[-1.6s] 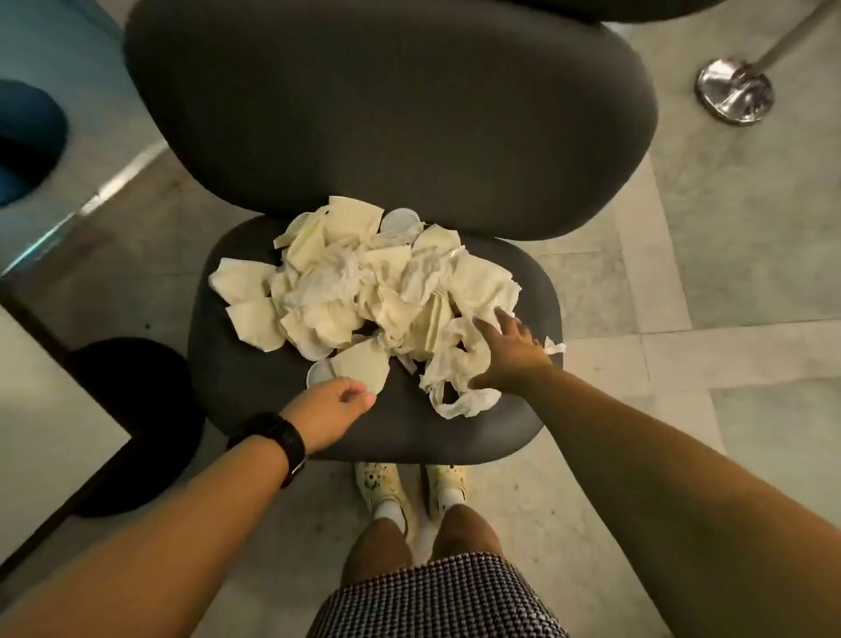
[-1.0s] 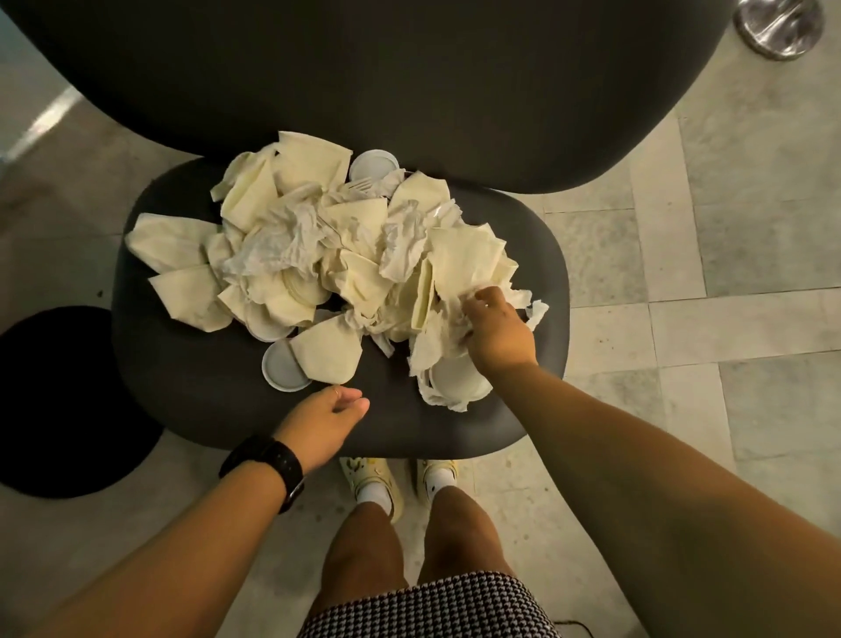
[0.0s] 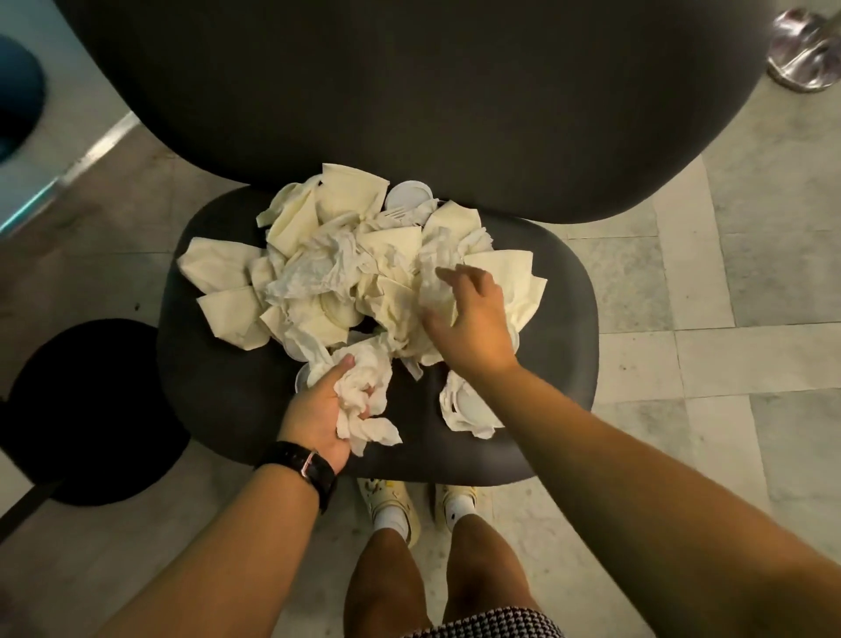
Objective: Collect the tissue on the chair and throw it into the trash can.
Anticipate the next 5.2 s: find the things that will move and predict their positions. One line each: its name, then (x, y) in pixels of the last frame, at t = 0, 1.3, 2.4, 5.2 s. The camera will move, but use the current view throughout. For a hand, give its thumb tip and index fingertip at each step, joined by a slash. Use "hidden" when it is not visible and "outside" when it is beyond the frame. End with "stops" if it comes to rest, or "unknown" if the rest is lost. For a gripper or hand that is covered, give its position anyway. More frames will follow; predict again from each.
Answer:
crumpled white tissue: (360, 388) (295, 379) (295, 376) hidden
crumpled white tissue: (319, 267) (314, 268) (426, 248) outside
left hand: (354, 356)/(360, 350) (285, 341)/(296, 333) (282, 333)/(299, 326) unknown
right hand: (422, 307)/(439, 269) (339, 273)/(328, 264) (440, 255)/(437, 241) outside

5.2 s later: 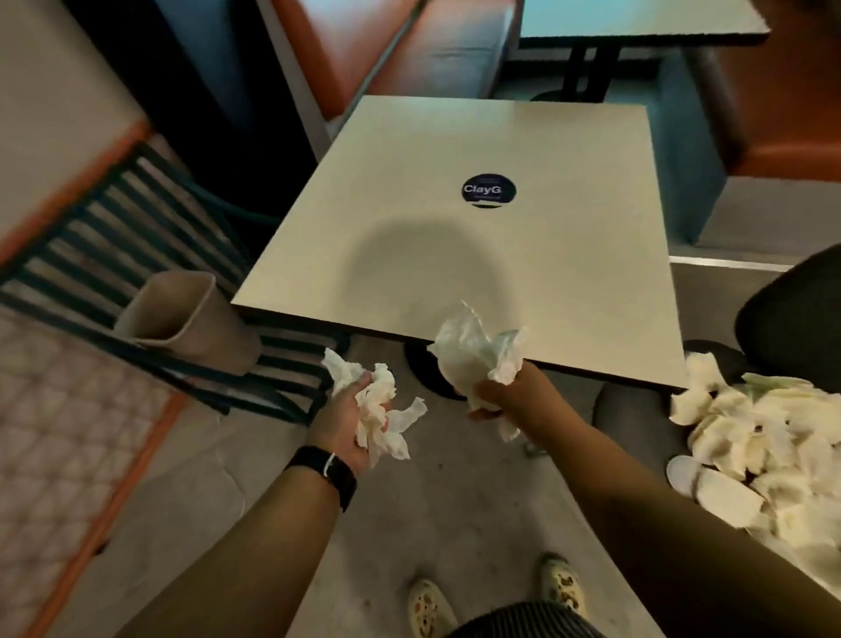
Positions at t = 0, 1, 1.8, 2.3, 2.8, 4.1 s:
crumpled white tissue: (377, 410) (115, 312) (148, 313) hidden hidden hidden
crumpled white tissue: (473, 355) (168, 267) (148, 293) hidden hidden hidden
left hand: (373, 372)/(377, 369) (102, 288)/(117, 297) (121, 294)/(134, 300) (203, 277)/(215, 278) (389, 368)/(399, 369) (736, 476)/(732, 479)
right hand: (478, 389)/(474, 379) (166, 290)/(174, 280) (154, 279)/(165, 284) (211, 288)/(223, 288) (408, 409)/(419, 406) (836, 624)/outside

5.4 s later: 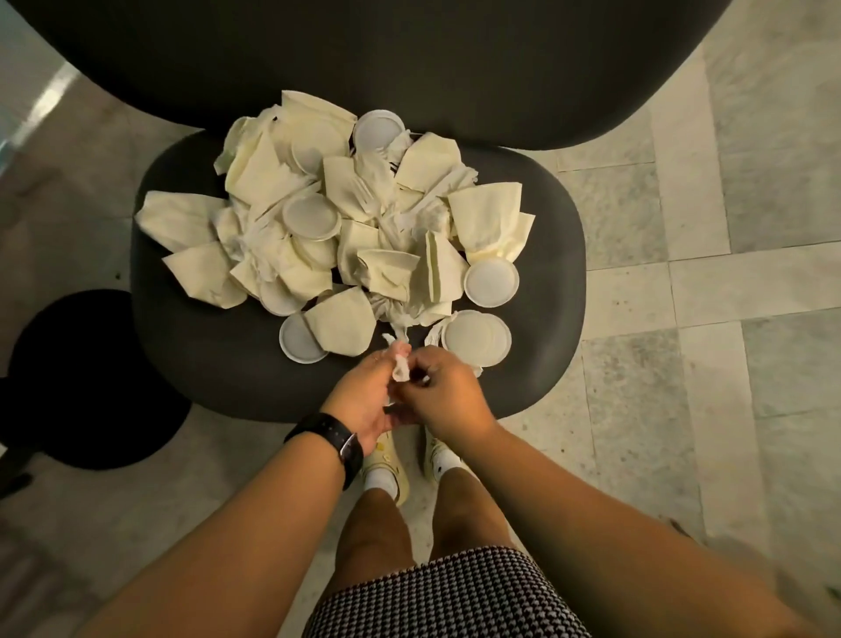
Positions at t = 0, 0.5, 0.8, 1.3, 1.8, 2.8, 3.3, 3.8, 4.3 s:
wad of torn white tissue: (399, 362) (350, 393) (366, 379) (313, 367) (311, 371) (288, 355) (278, 367) (290, 355) (301, 360)
long ragged white tissue: (267, 243) (267, 243) (267, 243) (267, 243) (267, 243) (267, 243) (276, 245) (387, 232) (401, 227)
left hand: (396, 342)/(415, 349) (339, 368)/(354, 366) (347, 353)/(375, 351) (310, 360)/(311, 356) (304, 362)/(306, 358) (278, 330)/(291, 325) (264, 352)/(272, 344) (280, 338)/(288, 329) (297, 341)/(304, 332)
right hand: (397, 382)/(396, 381) (442, 367)/(430, 351) (373, 364)/(378, 359) (390, 341)/(377, 298) (385, 301)/(380, 297) (287, 322)/(286, 299) (289, 254)/(279, 249) (439, 187)/(419, 182) (420, 227)/(442, 204)

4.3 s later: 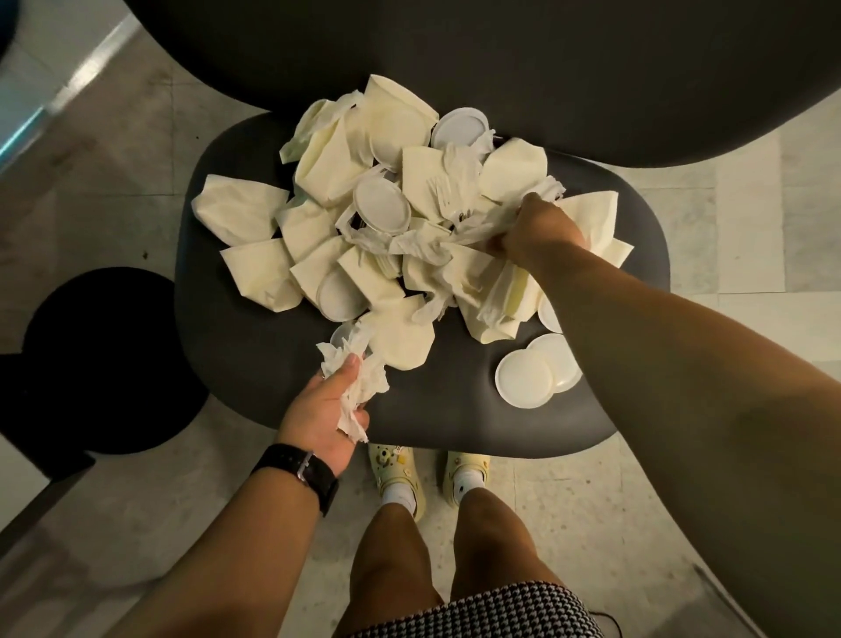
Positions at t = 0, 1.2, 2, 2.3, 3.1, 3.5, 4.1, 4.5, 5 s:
wad of torn white tissue: (355, 374) (347, 371) (348, 380) (324, 394) outside (274, 553) (243, 559) outside hidden
long ragged white tissue: (470, 237) (428, 233) (431, 311) (467, 287) (443, 291) (440, 349) (428, 306) (180, 463) hidden
left hand: (359, 357)/(365, 345) (347, 353)/(353, 342) (348, 364)/(353, 351) (324, 371)/(335, 362) outside/(182, 605) (249, 542)/(269, 508) (214, 552)/(237, 507) outside unknown
right hand: (495, 239)/(520, 216) (431, 210)/(438, 210) (445, 307)/(440, 296) (463, 249)/(474, 256) (453, 304)/(464, 285) (446, 329)/(429, 253) (437, 283)/(428, 274) (181, 404)/(128, 400) unknown

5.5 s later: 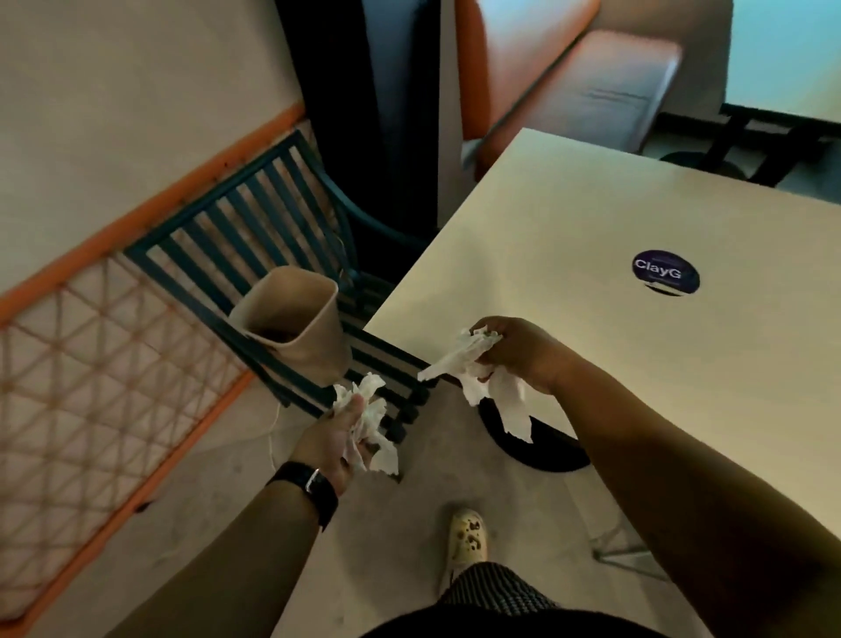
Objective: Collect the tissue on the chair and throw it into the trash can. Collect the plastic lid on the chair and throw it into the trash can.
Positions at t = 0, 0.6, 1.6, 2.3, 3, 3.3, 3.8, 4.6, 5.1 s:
wad of torn white tissue: (367, 418) (251, 298) (269, 300) hidden hidden hidden hidden hidden hidden
long ragged white tissue: (482, 368) (278, 251) (276, 288) hidden hidden hidden hidden hidden hidden
left hand: (365, 399)/(375, 396) (241, 273)/(251, 288) (254, 271)/(266, 279) (438, 353)/(443, 363) (771, 635)/outside outside outside outside outside
right hand: (478, 365)/(466, 352) (282, 247)/(276, 240) (301, 269)/(297, 276) (464, 392)/(463, 399) outside outside outside outside outside

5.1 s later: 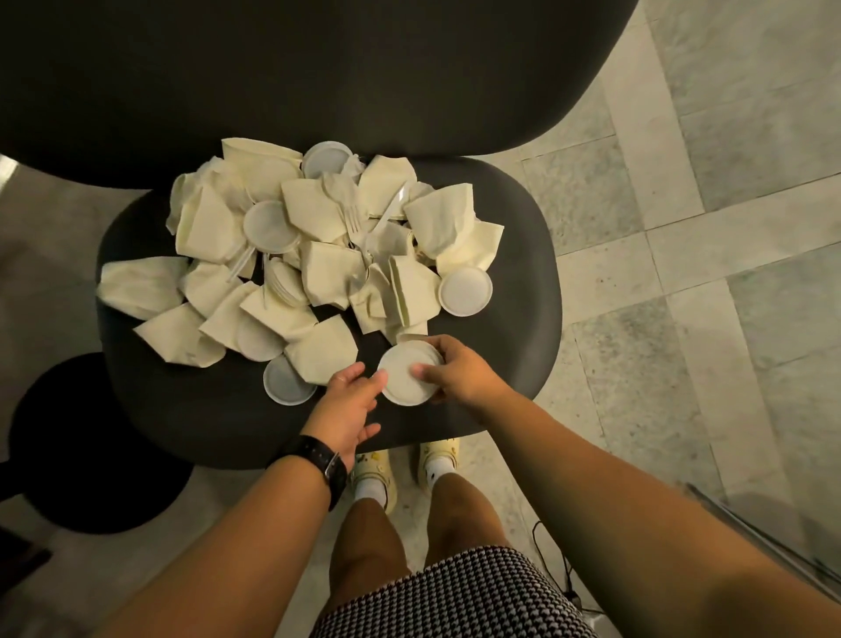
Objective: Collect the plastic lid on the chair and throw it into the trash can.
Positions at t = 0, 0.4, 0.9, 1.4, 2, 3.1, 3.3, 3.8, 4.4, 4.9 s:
round white plastic lid: (410, 372) (380, 374) (357, 391) (312, 429) (278, 445) (253, 436) (248, 441) (223, 460) outside outside
round white plastic lid: (413, 370) (382, 374) (358, 391) (314, 429) (280, 446) (255, 437) (250, 442) (225, 461) outside outside
round white plastic lid: (465, 291) (465, 291) (460, 300) (368, 377) (277, 440) (254, 432) (249, 438) (224, 456) outside outside
round translucent plastic lid: (271, 226) (271, 226) (271, 226) (271, 226) (271, 226) (271, 232) (277, 227) (276, 264) (98, 612) outside
left hand: (383, 369)/(368, 362) (375, 365)/(373, 359) (352, 381)/(347, 372) (303, 420)/(296, 408) (265, 436)/(261, 424) (240, 425)/(238, 414) (235, 431)/(233, 419) (204, 453)/(198, 438) outside outside
right hand: (411, 364)/(416, 348) (419, 327)/(423, 309) (460, 309)/(472, 274) (366, 357)/(369, 356) (262, 361)/(277, 350) (266, 234)/(283, 254) (259, 227)/(292, 240) (246, 267)/(287, 253) outside/(61, 616) outside

